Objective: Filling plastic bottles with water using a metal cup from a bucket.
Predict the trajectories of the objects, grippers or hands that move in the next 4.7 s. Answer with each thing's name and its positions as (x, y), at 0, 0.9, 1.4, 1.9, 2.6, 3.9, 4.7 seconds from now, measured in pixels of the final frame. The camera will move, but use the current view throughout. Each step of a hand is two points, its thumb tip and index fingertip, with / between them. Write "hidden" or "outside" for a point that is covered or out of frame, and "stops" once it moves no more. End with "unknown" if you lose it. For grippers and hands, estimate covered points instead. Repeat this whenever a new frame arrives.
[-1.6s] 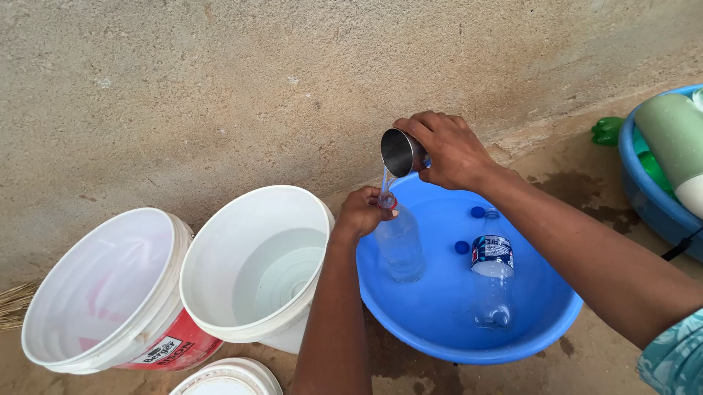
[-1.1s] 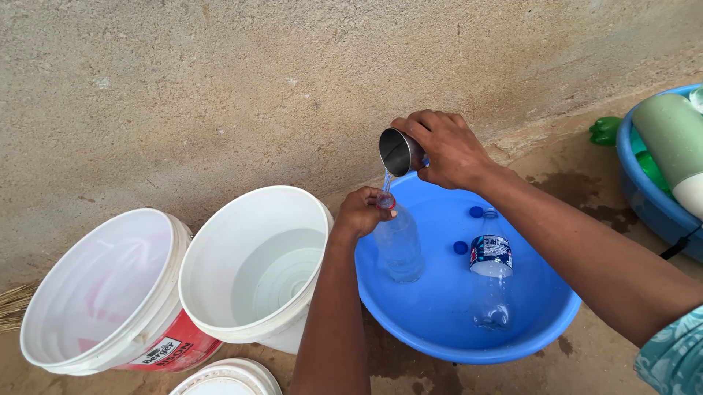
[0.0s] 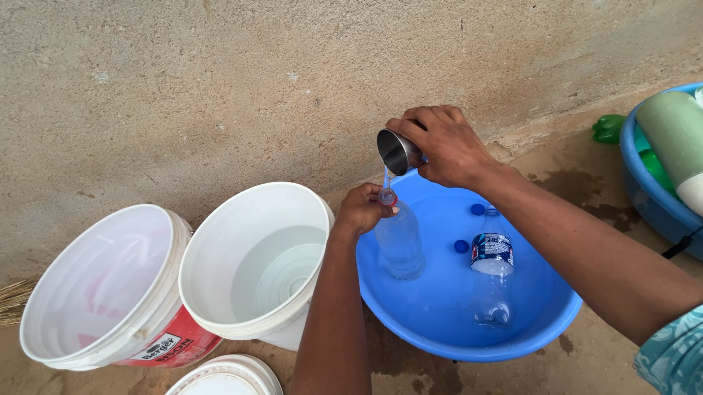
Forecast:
steel cup: (399, 151) (397, 150) (404, 141) (441, 133) (458, 160) (456, 186) (452, 195)
clear bottle with red neck ring: (399, 237) (398, 236) (396, 233) (404, 214) stops
blue bottle cap: (461, 246) (461, 246) (461, 246) (461, 246) (444, 243) hidden hidden
left hand: (397, 212)/(388, 196) (397, 211)/(388, 195) (398, 204)/(388, 185) (431, 172)/(421, 157) (445, 245)/(441, 233) (445, 205)/(441, 212) (445, 210)/(454, 209)
right hand: (413, 162)/(388, 126) (412, 161)/(385, 128) (416, 173)/(410, 111) (439, 165)/(454, 101) (458, 186)/(469, 135) (469, 212)/(455, 167) (474, 207)/(436, 180)

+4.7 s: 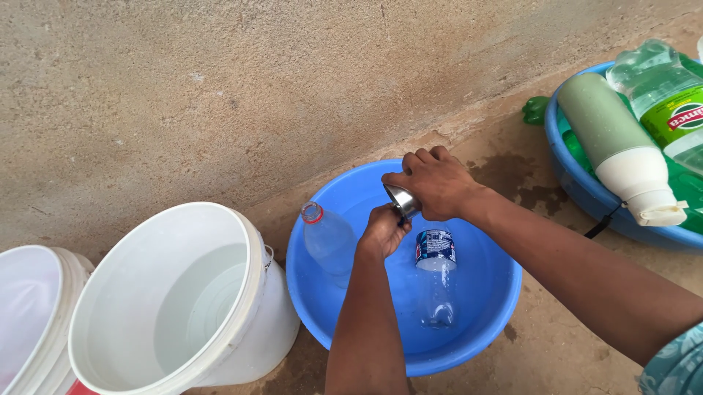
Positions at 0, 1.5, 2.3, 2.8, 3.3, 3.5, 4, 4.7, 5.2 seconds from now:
steel cup: (403, 197) (379, 127) (346, 143) (339, 144) stops
clear bottle with red neck ring: (331, 244) (331, 244) (335, 262) (334, 263) (334, 261) (335, 260) (337, 259) (337, 262) (338, 265)
blue bottle cap: hidden (361, 165) (324, 191) (328, 197) (326, 198) (323, 196) stops
left hand: (400, 210)/(409, 207) (368, 176)/(366, 159) (344, 190)/(334, 179) (350, 198)/(340, 186) (345, 191)/(342, 184) (343, 193)/(340, 181) (342, 198)/(334, 184) (345, 197)/(328, 184) (339, 194)/(318, 182)
right hand: (426, 209)/(385, 183) (388, 166)/(388, 93) (347, 177)/(351, 103) (342, 176)/(343, 104) stops

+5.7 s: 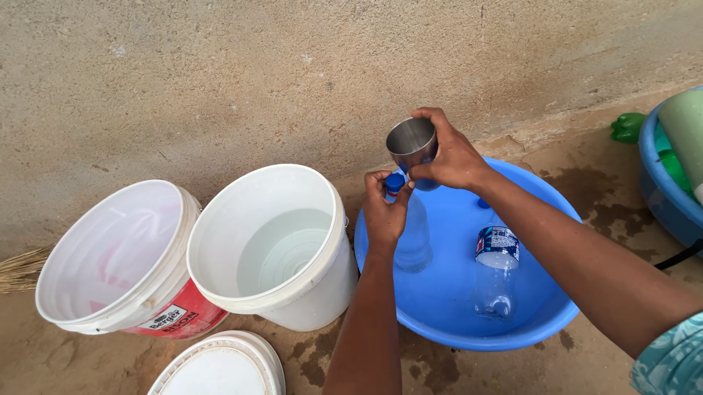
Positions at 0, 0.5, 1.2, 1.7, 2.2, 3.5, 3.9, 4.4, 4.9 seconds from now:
steel cup: (413, 147) (419, 160) (421, 161) (421, 160) (422, 159) (424, 159) (422, 160) (421, 164) (417, 163)
right hand: (413, 179)/(416, 113) (415, 187)/(422, 125) (418, 187)/(424, 127) (419, 186)/(424, 126) (418, 183)/(427, 123) (420, 182)/(429, 124) (421, 184)/(426, 125) (420, 191)/(424, 132) (403, 196)/(429, 133)

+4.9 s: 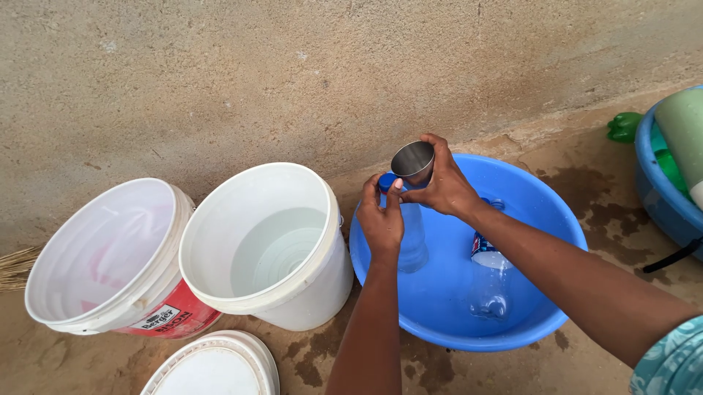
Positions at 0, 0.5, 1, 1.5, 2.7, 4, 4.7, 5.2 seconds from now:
left hand: (399, 181)/(385, 175) (408, 185)/(379, 179) (398, 181)/(387, 177) (404, 180)/(386, 178) (401, 180)/(370, 173) (399, 180)/(382, 175) stops

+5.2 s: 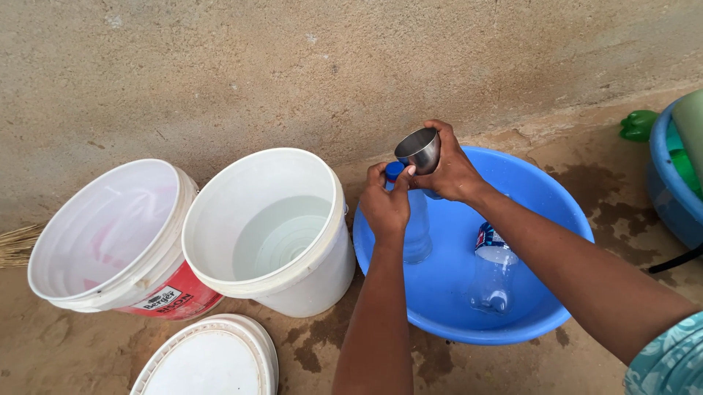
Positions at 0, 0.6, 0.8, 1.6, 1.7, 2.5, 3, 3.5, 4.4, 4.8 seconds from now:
steel cup: (418, 153) (422, 154) (429, 158) (489, 156) (496, 165) (516, 179) (523, 182) (534, 187) stops
clear bottle with red neck ring: (416, 223) (420, 224) (426, 236) (416, 199) stops
blue bottle cap: (394, 169) (396, 170) (401, 170) (417, 162) stops
clear bottle with blue label: (494, 256) (494, 256) (494, 256) (494, 256) (494, 256) (496, 243) (491, 208) (498, 184) (499, 175) (501, 171)
left hand: (412, 167)/(392, 167) (413, 168)/(393, 160) (417, 171)/(397, 152) (476, 165)/(469, 146) (478, 173)/(469, 157) (495, 222)/(462, 208) (480, 181)/(492, 198) (477, 165)/(486, 187) (475, 152)/(484, 184) (462, 151)/(472, 181)
right hand: (408, 186)/(429, 121) (412, 183)/(432, 123) (415, 181)/(437, 127) (471, 170)/(508, 129) (477, 174)/(516, 140) (496, 172)/(539, 158) (509, 155)/(509, 170) (514, 152)/(504, 166) (523, 152)/(506, 177) (525, 153)/(506, 177)

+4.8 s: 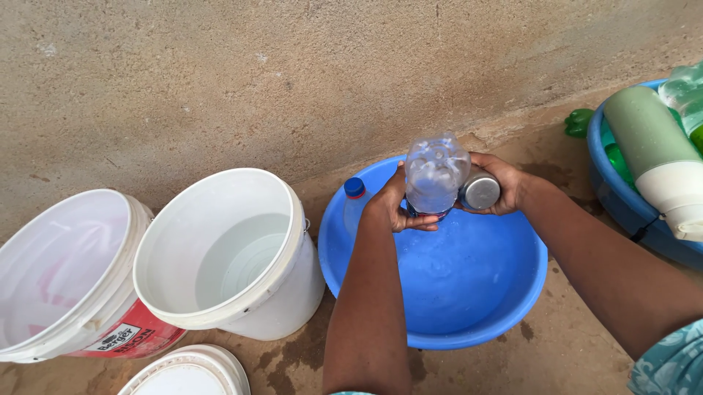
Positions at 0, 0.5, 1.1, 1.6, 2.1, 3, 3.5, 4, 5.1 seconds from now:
steel cup: (479, 189) (482, 187) (483, 182) (482, 183) (482, 182) (447, 116) (356, 91) (230, 145) (242, 255)
clear bottle with blue label: (435, 177) (436, 173) (433, 157) (430, 149) (437, 149) (402, 209) (340, 218) (320, 224) (269, 224)
left hand: (404, 158)/(419, 186) (405, 157)/(419, 187) (402, 153)/(422, 183) (406, 145)/(426, 181) (405, 146)/(436, 189) (411, 149)/(411, 149) (334, 132)/(334, 127) (318, 154)/(303, 147) (305, 168)/(290, 161)
right hand: (464, 155)/(450, 180) (467, 152)/(454, 179) (465, 147)/(456, 177) (464, 148)/(451, 178) (464, 149)/(451, 174) (442, 91)/(448, 82) (349, 50)/(368, 59) (207, 117)/(256, 125) (212, 241)/(239, 238)

